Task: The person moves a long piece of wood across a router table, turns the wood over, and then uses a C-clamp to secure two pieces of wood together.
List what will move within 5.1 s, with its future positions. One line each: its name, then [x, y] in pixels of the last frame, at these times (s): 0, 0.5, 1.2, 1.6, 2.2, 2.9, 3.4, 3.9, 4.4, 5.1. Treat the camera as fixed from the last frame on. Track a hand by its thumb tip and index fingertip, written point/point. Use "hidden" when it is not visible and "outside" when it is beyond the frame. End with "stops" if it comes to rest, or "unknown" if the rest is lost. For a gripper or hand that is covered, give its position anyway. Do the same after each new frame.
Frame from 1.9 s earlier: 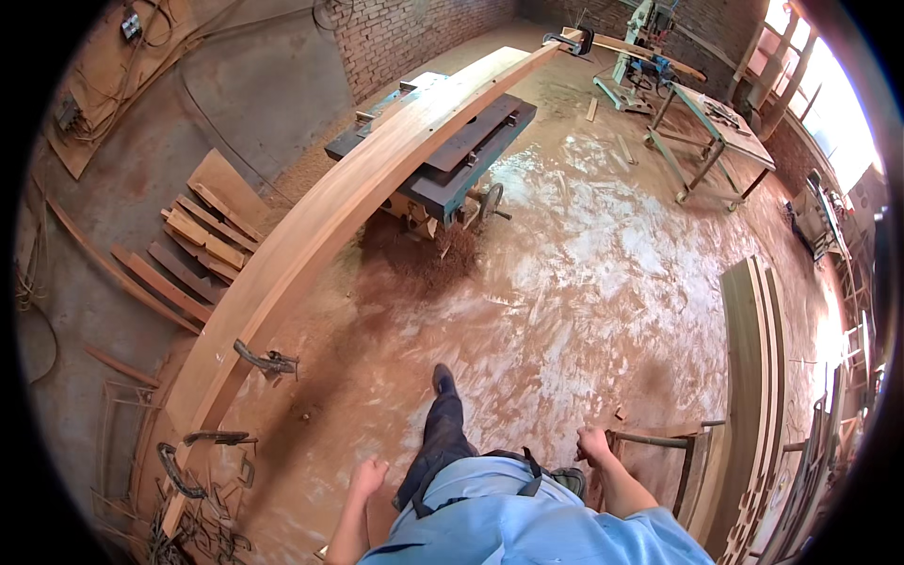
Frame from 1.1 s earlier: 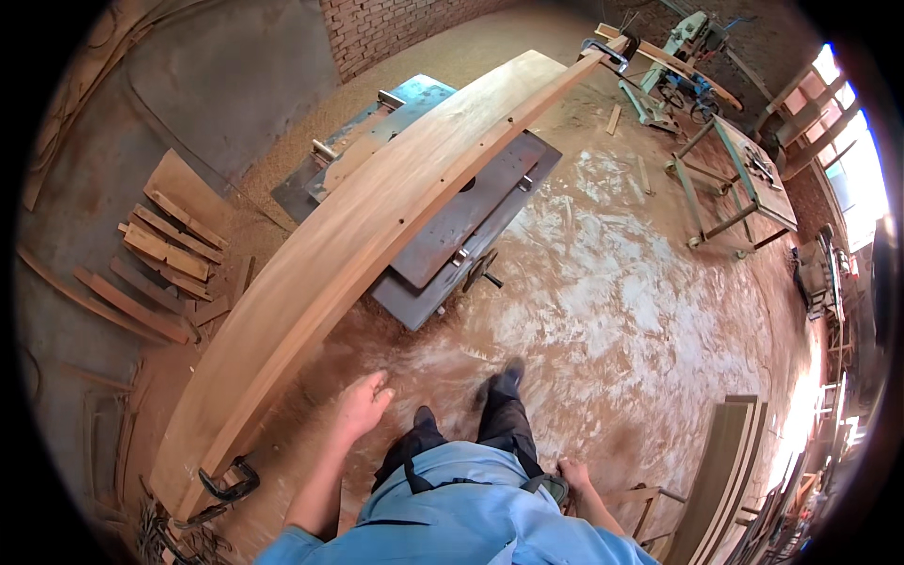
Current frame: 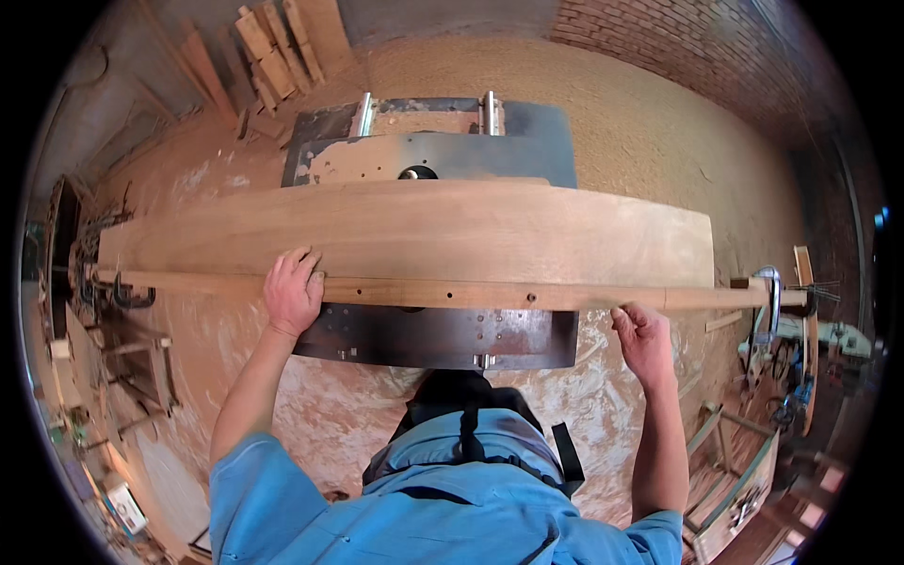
left hand: [318, 274]/[316, 254] [311, 267]/[305, 247] [300, 224]/[286, 219] [290, 200]/[277, 194] [290, 183]/[283, 201] [306, 178]/[293, 195] [311, 178]/[297, 198] [310, 180]/[302, 198] [310, 178]/[302, 198] [309, 174]/[296, 194]
right hand: [615, 310]/[619, 318] [579, 204]/[594, 197] [571, 209]/[580, 208] [573, 212]/[586, 214] [573, 210]/[589, 215] [591, 209]/[607, 217] [595, 208]/[601, 216] [625, 217]/[634, 222] stops

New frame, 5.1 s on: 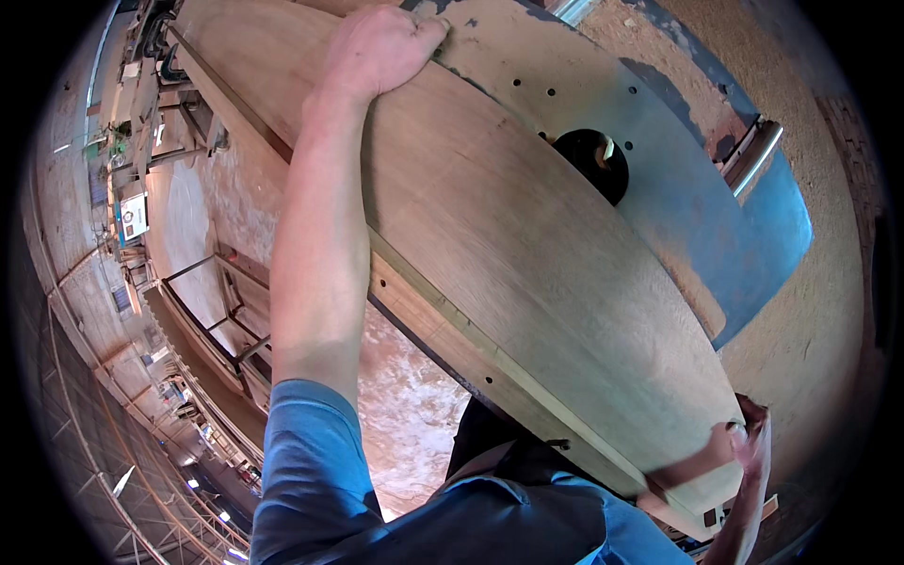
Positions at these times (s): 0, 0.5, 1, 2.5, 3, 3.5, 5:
long wooden board with attached rail: [508, 254] [511, 253] [508, 251] [512, 247] [513, 244] [512, 254] [695, 555]
left hand: [442, 23]/[409, 38] [446, 27]/[414, 40] [440, 24]/[411, 47] [442, 25]/[415, 46] [447, 23]/[419, 38] [428, 32]/[402, 48] [719, 508]/[748, 487]
right hand: [727, 423]/[724, 403] [727, 425]/[724, 406] [727, 425]/[725, 408] [726, 428]/[724, 415] [729, 424]/[726, 410] [714, 428]/[721, 411] [607, 563]/[607, 556]

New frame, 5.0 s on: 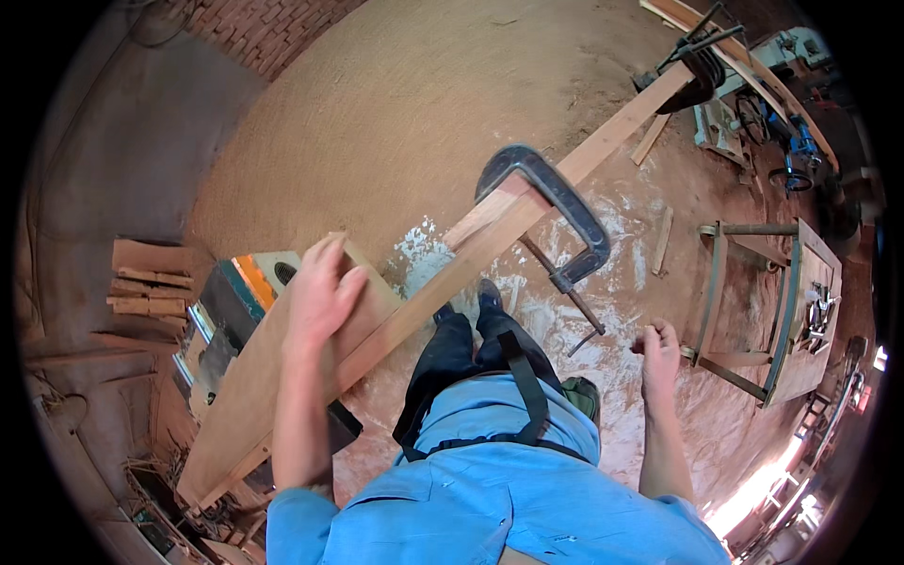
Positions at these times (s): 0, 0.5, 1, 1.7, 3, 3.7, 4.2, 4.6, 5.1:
large dark metal C-clamp: [565, 202] [560, 206] [565, 206] [567, 204] [557, 228] [552, 236] [550, 236] [547, 237] [542, 243]
small wooden block: [483, 215] [506, 193] [506, 194] [507, 195] [496, 228] [496, 230] [495, 232] [494, 235] [486, 239]
left hand: [359, 271]/[340, 238] [513, 189]/[484, 188] [522, 187]/[491, 208] [521, 186]/[484, 210] [505, 219]/[490, 236] [505, 224]/[486, 230] [505, 227]/[476, 238] [498, 230]/[474, 240] [486, 233]/[457, 247]
right hand: [646, 327]/[644, 321] [603, 317]/[574, 318] [574, 323]/[575, 328] [606, 327]/[609, 328] [554, 313]/[564, 348] [551, 318]/[560, 350] [554, 331]/[562, 357] [570, 365]/[570, 352] [586, 361]/[571, 361]

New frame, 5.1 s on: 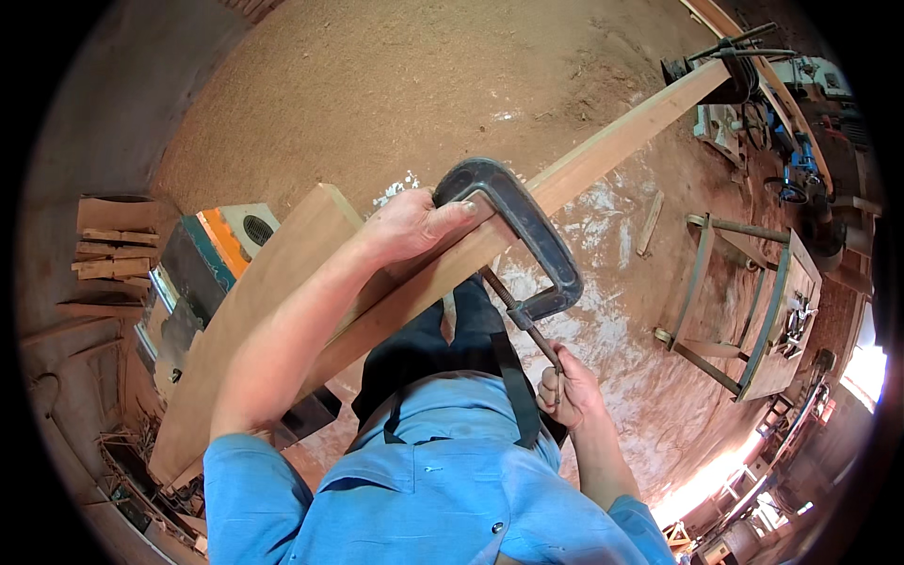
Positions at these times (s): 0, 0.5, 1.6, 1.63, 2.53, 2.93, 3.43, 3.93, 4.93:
long wooden board with attached rail: [226, 339] [226, 339] [226, 339] [226, 339] [226, 339] [226, 339] [236, 354] [254, 363] [255, 370]
large dark metal C-clamp: [534, 229] [515, 246] [499, 241] [499, 241] [435, 279] [435, 279] [435, 279] hidden hidden
left hand: [470, 210]/[435, 220] [461, 217]/[427, 228] [473, 220]/[446, 226] [472, 219]/[446, 224] [317, 403]/[305, 398] [294, 439]/[283, 437] [255, 443]/[248, 442] [240, 407]/[228, 406] [251, 406]/[231, 401]
right hand: [565, 352]/[549, 351] [546, 372]/[546, 374] [512, 360]/[536, 350] [514, 358]/[534, 350] [547, 341]/[553, 333] [311, 281]/[294, 244] [258, 256]/[285, 220] [267, 268]/[291, 240] [281, 264]/[300, 242]

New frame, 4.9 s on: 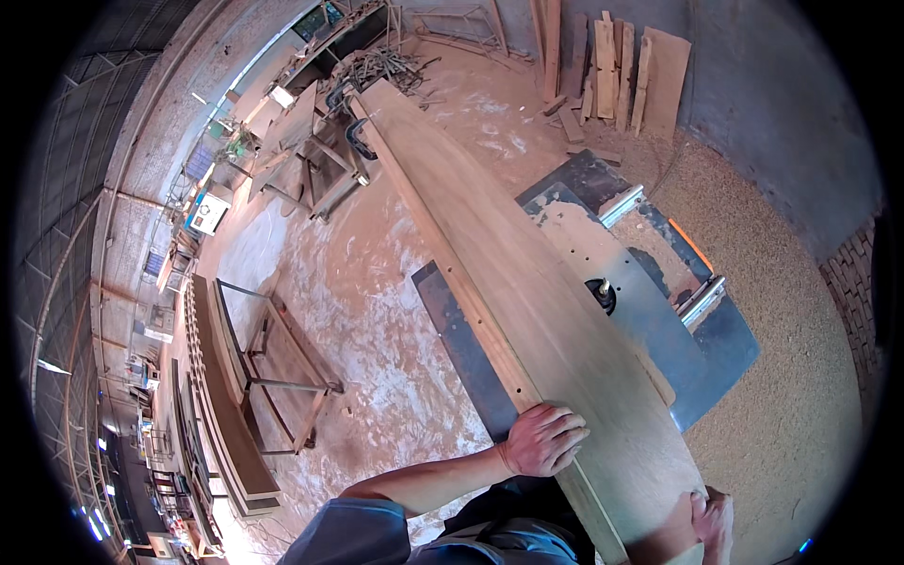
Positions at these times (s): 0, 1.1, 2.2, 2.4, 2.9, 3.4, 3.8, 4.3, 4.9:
long wooden board with attached rail: [530, 311] [518, 346] [564, 340] [588, 323] [619, 308] [572, 328] [564, 319] [545, 316] [507, 332]
left hand: [571, 445]/[588, 429] [499, 222]/[495, 211] [374, 296]/[378, 299] [405, 347]/[415, 361] [442, 310]/[463, 324] [451, 305]/[468, 307] [448, 312]/[456, 313] [443, 301]/[436, 289] [537, 386]/[473, 356]
right hand: [693, 496]/[697, 498] [683, 486]/[691, 487] [696, 482]/[700, 488] [708, 475]/[709, 486] [731, 487]/[737, 479] [710, 483]/[716, 488] [704, 481]/[710, 485] [694, 477]/[699, 483] [682, 485]/[687, 486]

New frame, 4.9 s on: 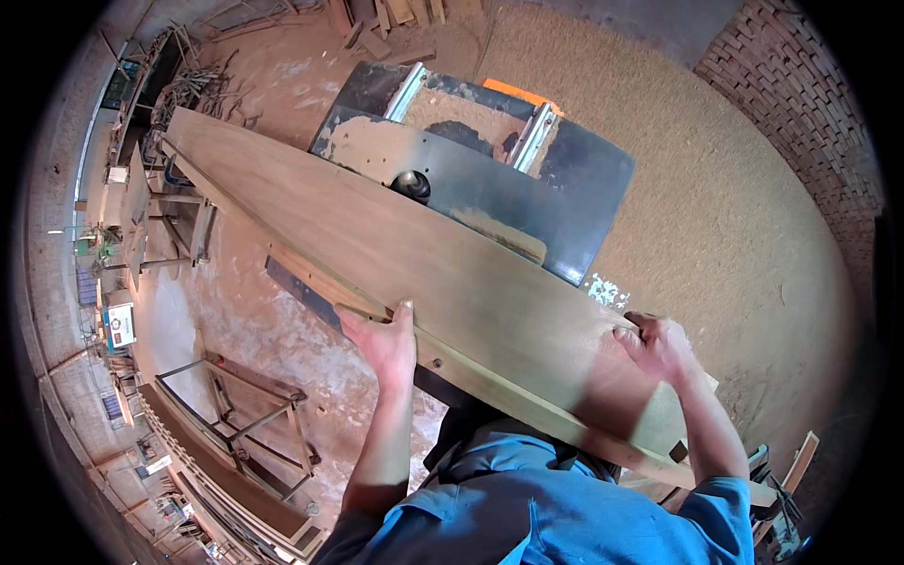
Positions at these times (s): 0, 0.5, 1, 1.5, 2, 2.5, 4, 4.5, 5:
long wooden board with attached rail: [388, 261] [383, 256] [380, 253] [378, 249] [372, 245] [370, 247] [369, 247] stops
right hand: [616, 332]/[628, 328] [625, 345]/[645, 344] [622, 352]/[647, 353] [621, 356]/[652, 357] [623, 357]/[655, 362] [624, 359]/[656, 362] [627, 355]/[659, 360] stops

